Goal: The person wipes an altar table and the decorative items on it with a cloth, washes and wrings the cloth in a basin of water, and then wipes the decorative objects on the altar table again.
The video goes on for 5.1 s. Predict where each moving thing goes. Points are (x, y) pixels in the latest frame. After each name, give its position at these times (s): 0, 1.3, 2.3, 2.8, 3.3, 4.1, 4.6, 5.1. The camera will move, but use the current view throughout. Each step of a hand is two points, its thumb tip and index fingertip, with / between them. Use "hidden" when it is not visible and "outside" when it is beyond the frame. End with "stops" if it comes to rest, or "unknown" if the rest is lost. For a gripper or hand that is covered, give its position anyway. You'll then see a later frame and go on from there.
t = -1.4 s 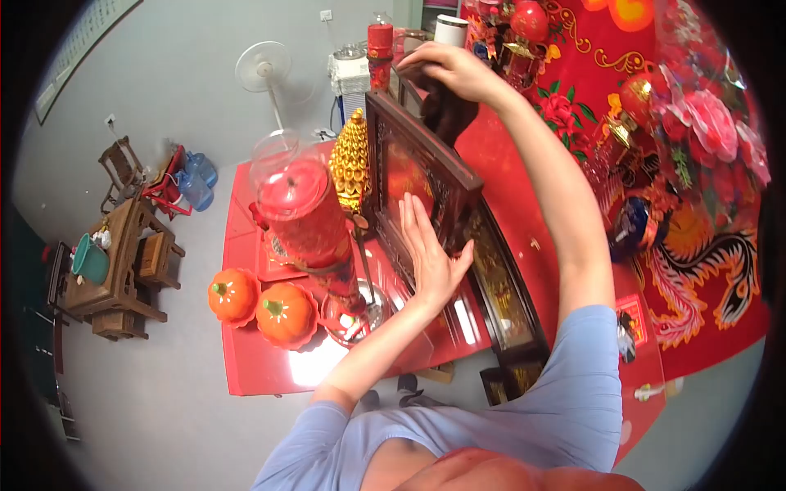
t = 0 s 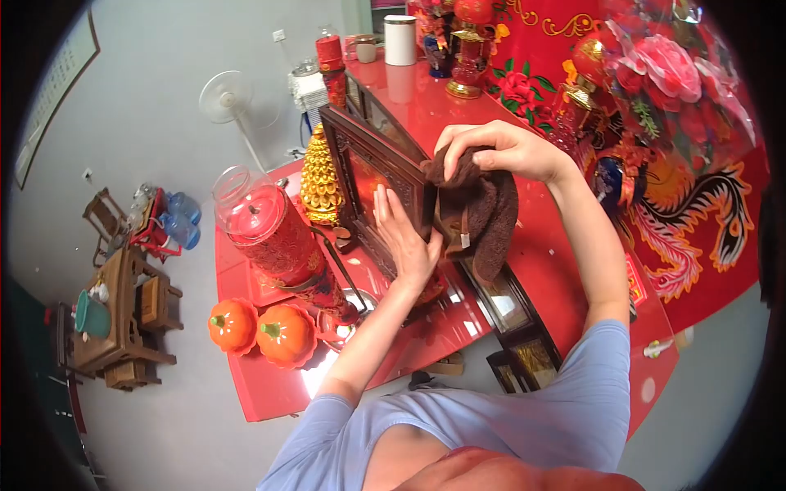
brown cleaning cloth: (479, 209) (461, 346) (429, 356) (391, 338) (453, 212) (401, 217) (416, 220) (398, 196)
left hand: (430, 228)/(388, 191) (423, 314)/(420, 306) (406, 344)/(429, 335) (399, 367)/(401, 333) (479, 219)/(476, 179) (410, 217)/(401, 204) (460, 236)/(425, 195) (432, 198)/(384, 161)
right hand: (475, 166)/(451, 171) (503, 338)/(507, 324) (404, 225)/(425, 199) (429, 238)/(440, 232) (442, 252)/(464, 227) (461, 267)/(466, 237) (478, 265)/(473, 238) (452, 272)/(465, 234)

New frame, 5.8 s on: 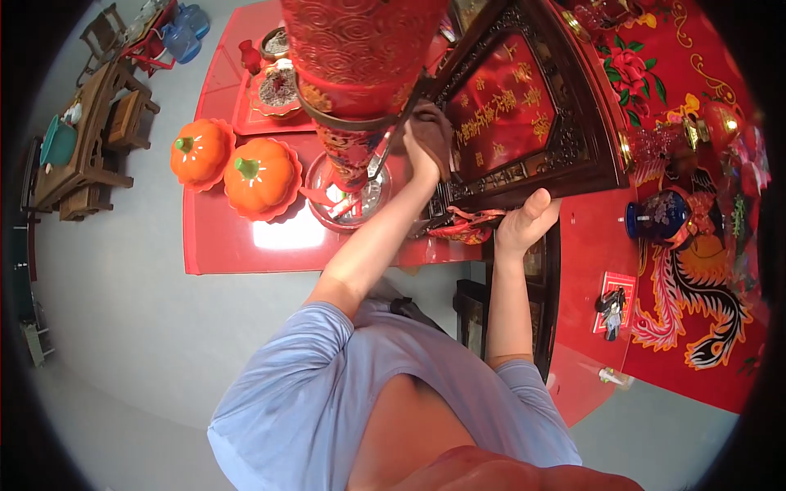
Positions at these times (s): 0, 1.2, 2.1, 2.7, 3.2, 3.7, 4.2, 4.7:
brown cleaning cloth: (432, 137) (452, 144) (445, 176) (440, 133) (438, 159) (440, 160) (434, 135) (430, 119)
left hand: (421, 126)/(417, 114) (467, 139)/(449, 104) (470, 198)/(459, 151) (443, 128)/(433, 110) (453, 158)/(440, 129) (455, 162)/(429, 129) (440, 133)/(433, 114) (442, 111)/(428, 100)
right hand: (546, 193)/(541, 165) (544, 195)/(553, 165) (559, 202)/(540, 168) (557, 204)/(540, 170) (560, 206)/(536, 170) (561, 203)/(540, 168) (557, 204)/(536, 171) (550, 200)/(533, 173)

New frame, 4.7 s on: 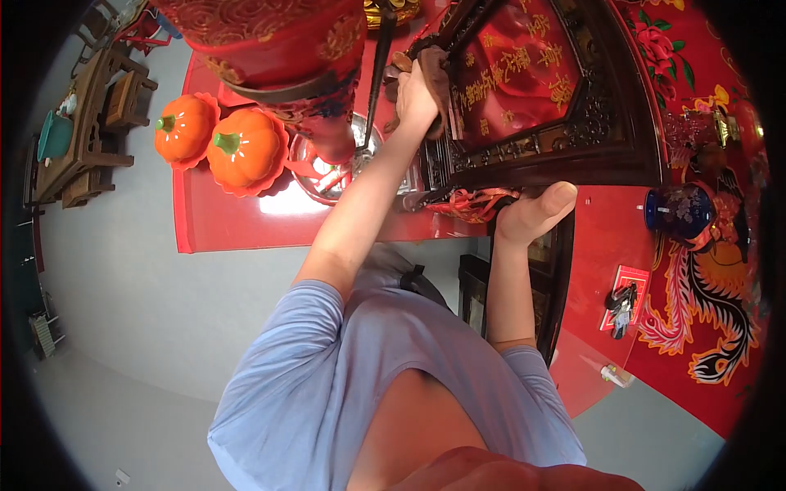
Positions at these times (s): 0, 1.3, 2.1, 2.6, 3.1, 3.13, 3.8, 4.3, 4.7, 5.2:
brown cleaning cloth: (430, 81) (431, 94) (425, 125) (421, 175) (383, 214) (373, 222) (143, 347) (90, 328) (60, 285) (42, 227)
left hand: (444, 73)/(428, 61) (442, 86)/(430, 70) (426, 102)/(421, 97) (431, 168)/(423, 161) (398, 204)/(403, 193) (384, 210)/(390, 197) (140, 338)/(138, 317) (84, 327)/(83, 314) (56, 277)/(56, 272) (46, 246)/(54, 235)
right hand: (567, 186)/(548, 150) (579, 190)/(549, 144) (572, 188)/(552, 144) (562, 181)/(546, 147) (568, 177)/(545, 150) (570, 177)/(550, 148) (159, 365)/(151, 356) (97, 325)/(93, 318) (59, 261)/(59, 262) (30, 200)/(30, 200)

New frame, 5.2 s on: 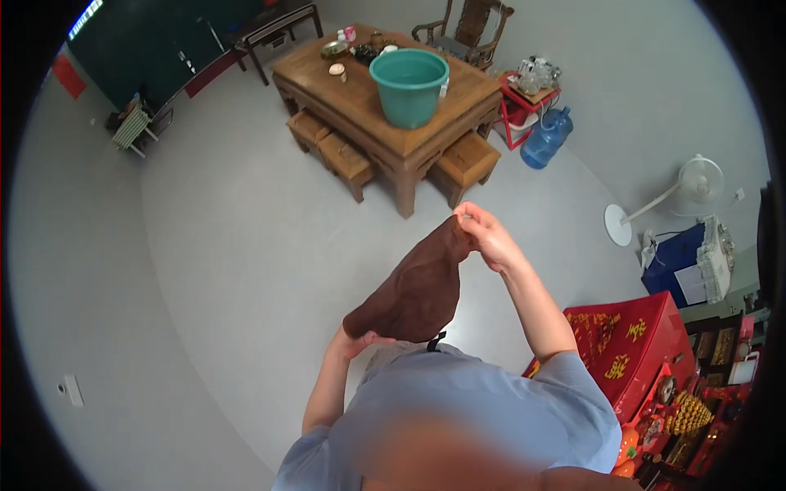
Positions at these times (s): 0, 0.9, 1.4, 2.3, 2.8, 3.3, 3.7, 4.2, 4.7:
brown cleaning cloth: (418, 292) (405, 44) (404, 95) (410, 92) (407, 98) (410, 83) (404, 97) (409, 90) (407, 87)
left hand: (370, 302)/(387, 294) (384, 29)/(385, 35) (400, 83)/(393, 89) (407, 99)/(413, 107) (405, 78)/(402, 84) (410, 87)/(418, 95) (403, 80)/(404, 89) (402, 86)/(407, 98) (409, 81)/(413, 89)
right hand: (458, 219)/(457, 221) (434, 31)/(433, 33) (420, 97)/(421, 93) (408, 74)/(412, 79) (415, 104)/(423, 111) (399, 72)/(398, 76) (407, 96)/(413, 100) (411, 71)/(412, 80) (411, 76)/(413, 79)

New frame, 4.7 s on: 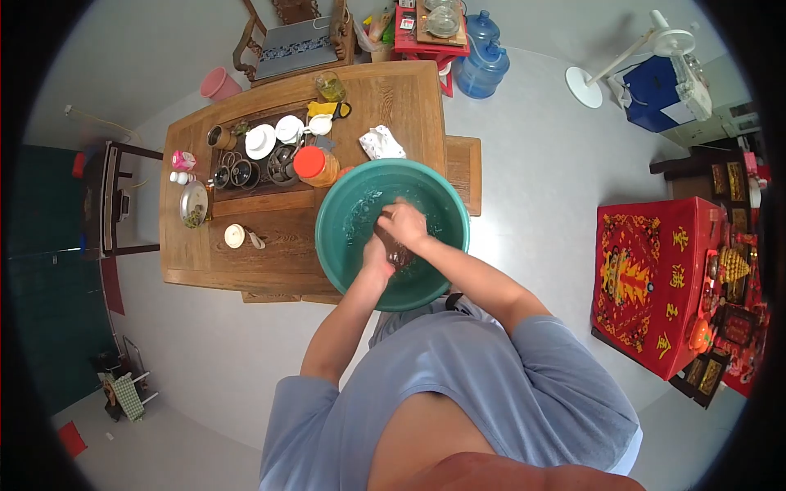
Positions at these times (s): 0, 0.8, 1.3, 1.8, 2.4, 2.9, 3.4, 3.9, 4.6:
left hand: (381, 222)/(392, 222) (373, 234)/(390, 248) (387, 237)/(399, 232) (375, 234)/(395, 230) (390, 228)/(386, 226) (406, 240)/(401, 227) (424, 260)/(428, 257) (431, 254)/(430, 249) (429, 252)/(427, 246)
right hand: (382, 219)/(383, 215) (408, 226)/(408, 231) (402, 201)/(403, 203) (386, 211)/(383, 209) (401, 206)/(399, 215) (396, 215)/(386, 226) (377, 236)/(383, 244) (378, 249)/(388, 252) (376, 237)/(387, 231)

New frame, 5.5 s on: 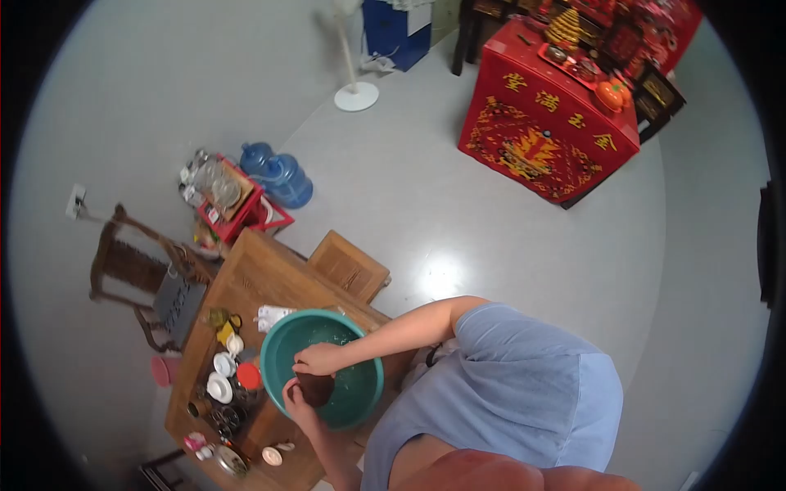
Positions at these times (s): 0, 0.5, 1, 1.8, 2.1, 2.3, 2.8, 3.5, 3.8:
brown cleaning cloth: (316, 384) (496, 283) (637, 216) (664, 177) (643, 146) (637, 134) (555, 41) (445, 14) (443, 1)
left hand: (295, 387)/(295, 380) (464, 278)/(459, 272) (633, 179)/(628, 184) (679, 168)/(684, 171) (666, 135)/(665, 132) (637, 94)/(640, 91) (524, 45)/(512, 51) (425, 9)/(424, 18) outside/(421, 4)
right hand: (295, 368)/(302, 368) (529, 275)/(517, 270) (647, 245)/(645, 238) (675, 186)/(668, 178) (653, 148)/(648, 141) (632, 124)/(624, 117) (548, 39)/(545, 30) (441, 2)/(437, 1) outside

